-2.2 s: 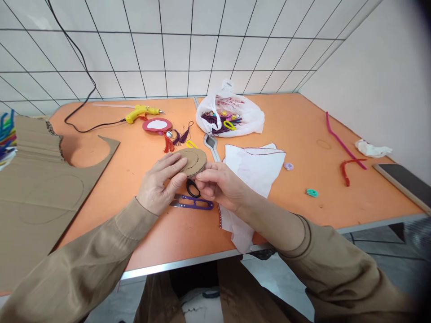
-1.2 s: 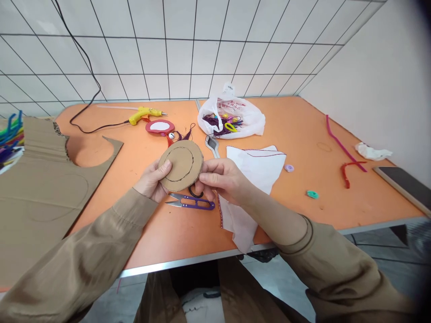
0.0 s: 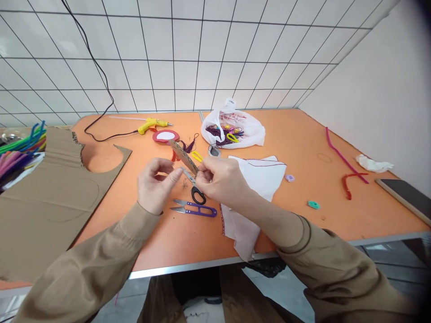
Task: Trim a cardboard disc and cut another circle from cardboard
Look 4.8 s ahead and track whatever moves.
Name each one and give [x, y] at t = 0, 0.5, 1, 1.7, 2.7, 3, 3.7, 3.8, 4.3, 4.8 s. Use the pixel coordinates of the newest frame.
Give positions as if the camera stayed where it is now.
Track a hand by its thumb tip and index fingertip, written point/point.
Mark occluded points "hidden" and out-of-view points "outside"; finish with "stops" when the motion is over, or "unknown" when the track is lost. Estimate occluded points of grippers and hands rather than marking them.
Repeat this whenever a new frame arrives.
left hand: [184, 167]/[175, 165] [188, 177]/[185, 188] [189, 177]/[187, 185] [183, 178]/[177, 187] [184, 179]/[183, 187] [184, 179]/[183, 187] [186, 181]/[185, 189] [187, 182]/[187, 190] [191, 182]/[189, 191] [190, 175]/[181, 188]
right hand: [202, 173]/[204, 179] [195, 176]/[196, 183] [194, 175]/[195, 180] [191, 178]/[193, 184] [196, 177]/[201, 186] [195, 177]/[202, 186] [196, 177]/[200, 184] [197, 179]/[203, 184] [201, 175]/[207, 182] [195, 177]/[196, 184]

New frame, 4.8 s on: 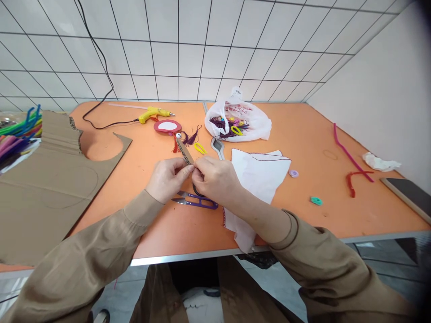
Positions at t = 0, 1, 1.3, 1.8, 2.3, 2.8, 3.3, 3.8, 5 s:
right hand: [198, 168]/[198, 175] [199, 165]/[199, 176] [197, 165]/[196, 173] [197, 162]/[196, 170] [196, 168]/[197, 175] [195, 167]/[196, 172] [193, 167]/[192, 172] [193, 171]/[201, 177] [199, 154]/[205, 168]

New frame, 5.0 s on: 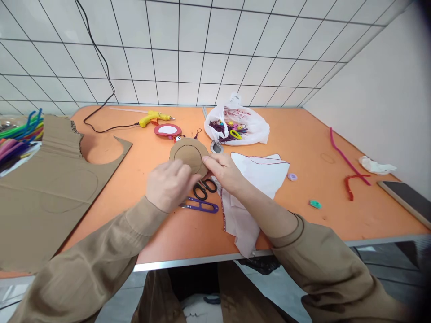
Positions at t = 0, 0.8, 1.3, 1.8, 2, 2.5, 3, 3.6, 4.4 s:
cardboard disc: [189, 159] [194, 166] [195, 165] [194, 169] [193, 170] [195, 178] [192, 181] [192, 165] [195, 167]
left hand: [199, 171]/[187, 176] [193, 167]/[188, 165] [192, 170]/[191, 169] [193, 168]/[189, 168] [193, 170]/[189, 171] [196, 168]/[194, 170] [196, 170]/[194, 168] [189, 170]/[195, 162] [186, 175]/[201, 164]
right hand: [199, 158]/[206, 171] [206, 158]/[200, 147] [209, 158]/[200, 152] [205, 161]/[197, 151] [205, 162]/[195, 153] [197, 168]/[198, 163] [198, 170]/[190, 159] [206, 165]/[199, 151] [206, 169]/[205, 161]

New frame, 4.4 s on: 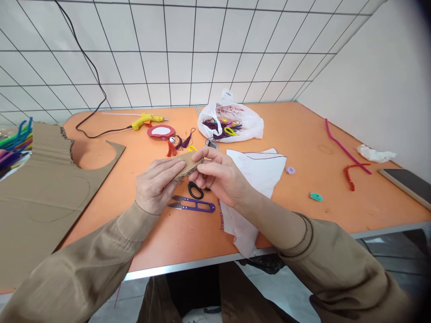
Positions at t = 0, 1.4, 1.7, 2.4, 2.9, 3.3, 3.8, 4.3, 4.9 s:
cardboard disc: [185, 166] [175, 182] [176, 189] [177, 191] [176, 186] [176, 182] [176, 186] stops
black-handled scissors: [195, 187] hidden [199, 173] [185, 164] [215, 169] [206, 174] [206, 176] stops
left hand: [178, 175]/[190, 162] [174, 166]/[174, 163] [177, 168]/[178, 172] [175, 171]/[181, 171] [175, 169]/[176, 170] [178, 169]/[178, 170] [179, 172]/[178, 173] [179, 174]/[182, 173] [180, 173]/[183, 172]
right hand: [196, 167]/[196, 160] [199, 185]/[197, 178] [198, 178]/[196, 180] [187, 192]/[177, 177] [207, 186]/[201, 169] [214, 184]/[196, 169] [215, 181]/[198, 171] [216, 181]/[200, 175] [215, 184]/[199, 178]

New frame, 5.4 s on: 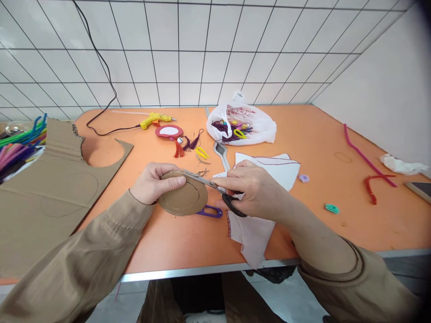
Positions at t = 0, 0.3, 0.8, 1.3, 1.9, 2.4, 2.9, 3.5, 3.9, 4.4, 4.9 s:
cardboard disc: [182, 193] [183, 194] [185, 196] [183, 199] [183, 202] [182, 191] [186, 181] [180, 185] [180, 180] [179, 184] [180, 188]
left hand: [190, 178]/[188, 181] [191, 179]/[188, 182] [194, 188]/[195, 186] [193, 191]/[191, 189] [197, 196]/[198, 192] [189, 177]/[184, 180] [180, 178]/[187, 168] [182, 170]/[180, 169] [185, 174]/[185, 169] [184, 176]/[181, 172] [181, 171]/[182, 172]
right hand: [223, 191]/[218, 194] [229, 190]/[220, 193] [224, 194]/[218, 196] [225, 195]/[222, 200] [225, 195]/[219, 198] [220, 192]/[219, 185] [206, 194]/[211, 182] [209, 203]/[208, 191] [216, 191]/[206, 177] [225, 187]/[208, 179] [204, 203]/[210, 186]

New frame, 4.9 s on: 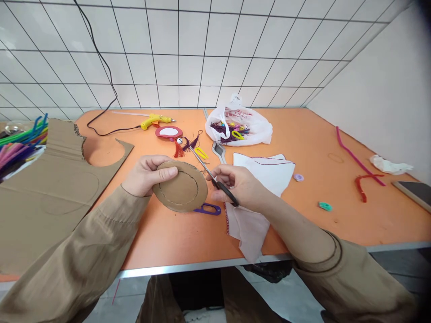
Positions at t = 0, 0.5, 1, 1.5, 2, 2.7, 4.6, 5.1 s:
cardboard disc: [181, 186] [186, 196] [180, 194] [191, 214] [188, 203] [180, 182] [175, 173] [173, 169]
black-handled scissors: [213, 178] [213, 195] [209, 180] [215, 214] [214, 205] [210, 173] [200, 183] [200, 183]
purple thread snips: [204, 209] [204, 209] [204, 209] [204, 209] [204, 209] [204, 209] [204, 209] [195, 210]
left hand: [182, 169]/[182, 170] [188, 181]/[190, 181] [183, 175]/[185, 177] [188, 197]/[201, 198] [181, 187]/[190, 186] [179, 161]/[181, 164] [170, 154]/[171, 157] [166, 150]/[171, 153]
right hand: [204, 200]/[209, 184] [216, 214]/[206, 205] [212, 200]/[201, 188] [231, 247]/[200, 227] [215, 225]/[194, 214] [208, 184]/[204, 177] unknown

